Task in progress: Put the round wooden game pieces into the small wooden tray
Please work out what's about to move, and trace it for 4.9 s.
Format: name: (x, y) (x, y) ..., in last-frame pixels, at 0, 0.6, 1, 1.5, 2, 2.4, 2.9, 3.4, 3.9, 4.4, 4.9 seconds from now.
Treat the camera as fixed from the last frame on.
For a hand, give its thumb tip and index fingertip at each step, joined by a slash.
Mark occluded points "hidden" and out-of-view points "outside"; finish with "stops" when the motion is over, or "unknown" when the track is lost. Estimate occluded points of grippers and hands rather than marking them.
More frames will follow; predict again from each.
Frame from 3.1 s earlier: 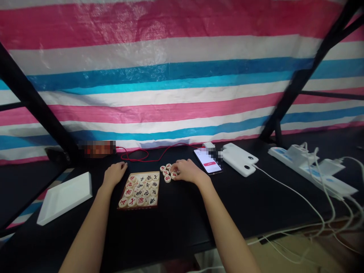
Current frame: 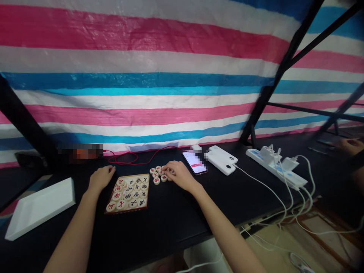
round wooden piece with red character: (121, 205) (121, 205) (122, 205) (126, 202) (178, 175) (177, 176) (175, 176) stops
round wooden piece with red character: (111, 206) (111, 206) (111, 206) (111, 206) (111, 206) (111, 206) (111, 206) (111, 206) (116, 193) (157, 178) (158, 186)
right hand: (165, 174)/(162, 173) (120, 209)/(121, 201) (125, 208)/(121, 199) (126, 205)/(120, 202) (179, 177)/(176, 173) (178, 178)/(176, 174) (176, 178)/(173, 177) (116, 205)/(108, 205) (114, 211)/(114, 200) (159, 181)/(157, 175) (160, 189)/(156, 184)

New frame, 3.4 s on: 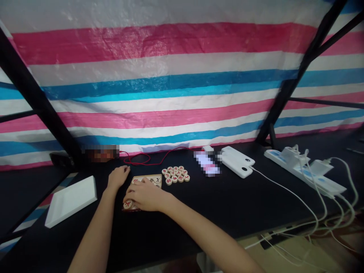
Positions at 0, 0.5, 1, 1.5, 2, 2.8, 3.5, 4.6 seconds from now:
round wooden piece with red character: (127, 204) (132, 192) (170, 179) (171, 187) stops
round wooden piece with red character: (133, 195) (133, 195) (133, 195) (133, 195) (133, 195) (138, 194) (179, 183) hidden
right hand: (132, 203)/(125, 202) (131, 209)/(131, 198) (172, 182)/(169, 176) (172, 190)/(169, 185) (157, 193)/(152, 188) (139, 201)/(138, 192) (180, 187)/(177, 186) (162, 183)/(157, 181)

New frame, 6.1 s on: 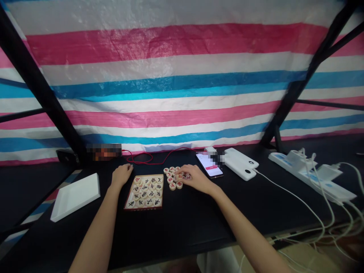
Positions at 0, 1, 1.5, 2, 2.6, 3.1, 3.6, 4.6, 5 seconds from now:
round wooden piece with red character: (138, 180) (138, 180) (138, 180) (137, 181) (140, 184) (196, 183) (193, 183) stops
right hand: (177, 179)/(176, 175) (188, 185)/(182, 183) (159, 188)/(154, 184) (139, 186)/(138, 182) (140, 188)/(138, 182) (195, 186)/(192, 183) (196, 187)/(190, 184) (148, 182)/(148, 177) (147, 181)/(147, 175)

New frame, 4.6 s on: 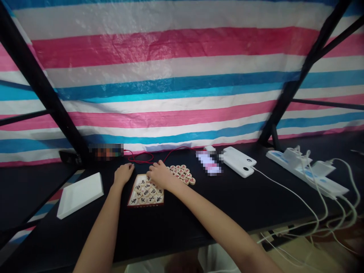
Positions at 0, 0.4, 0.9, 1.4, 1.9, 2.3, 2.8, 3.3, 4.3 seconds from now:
round wooden piece with black character: (150, 178) (150, 176) (177, 188) (175, 188) stops
round wooden piece with black character: hidden hidden (143, 183) (143, 183) (143, 182) (142, 182) (142, 181) (152, 182) (185, 193)
right hand: (149, 181)/(149, 176) (149, 180)/(149, 174) (179, 191)/(175, 186) (175, 193)/(173, 190) (146, 181)/(145, 179) (144, 183)/(144, 181) (142, 184)/(144, 180) (152, 183)/(151, 183) (187, 196)/(184, 194)

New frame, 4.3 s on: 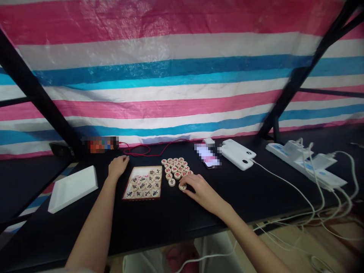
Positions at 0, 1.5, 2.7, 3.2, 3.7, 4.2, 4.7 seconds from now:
round wooden piece with black character: (183, 186) hidden (177, 180) stops
round wooden piece with black character: (135, 180) (135, 180) hidden (136, 179) (137, 179) (162, 176) (184, 180)
right hand: (185, 189)/(181, 187) (163, 174)/(160, 172) (138, 182)/(137, 180) (135, 182)/(135, 177) (134, 183)/(138, 180) (161, 179)/(162, 171) (187, 183)/(185, 177)

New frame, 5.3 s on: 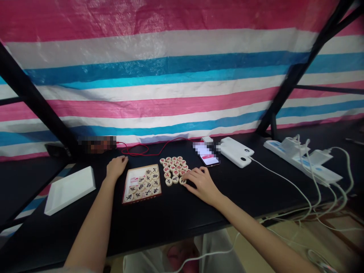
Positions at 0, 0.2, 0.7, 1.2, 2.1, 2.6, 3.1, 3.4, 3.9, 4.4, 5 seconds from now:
round wooden piece with black character: (140, 187) (140, 187) (140, 187) (140, 187) (134, 186) (138, 180) (190, 175) (189, 179) stops
right hand: (185, 184)/(183, 180) (185, 183)/(183, 181) (185, 183)/(182, 180) (184, 182)/(181, 180) (130, 193)/(132, 187) (135, 185)/(139, 177) (190, 177)/(191, 173) (189, 179)/(188, 176) (175, 178)/(172, 176) (148, 174)/(148, 172) (143, 175)/(146, 170)

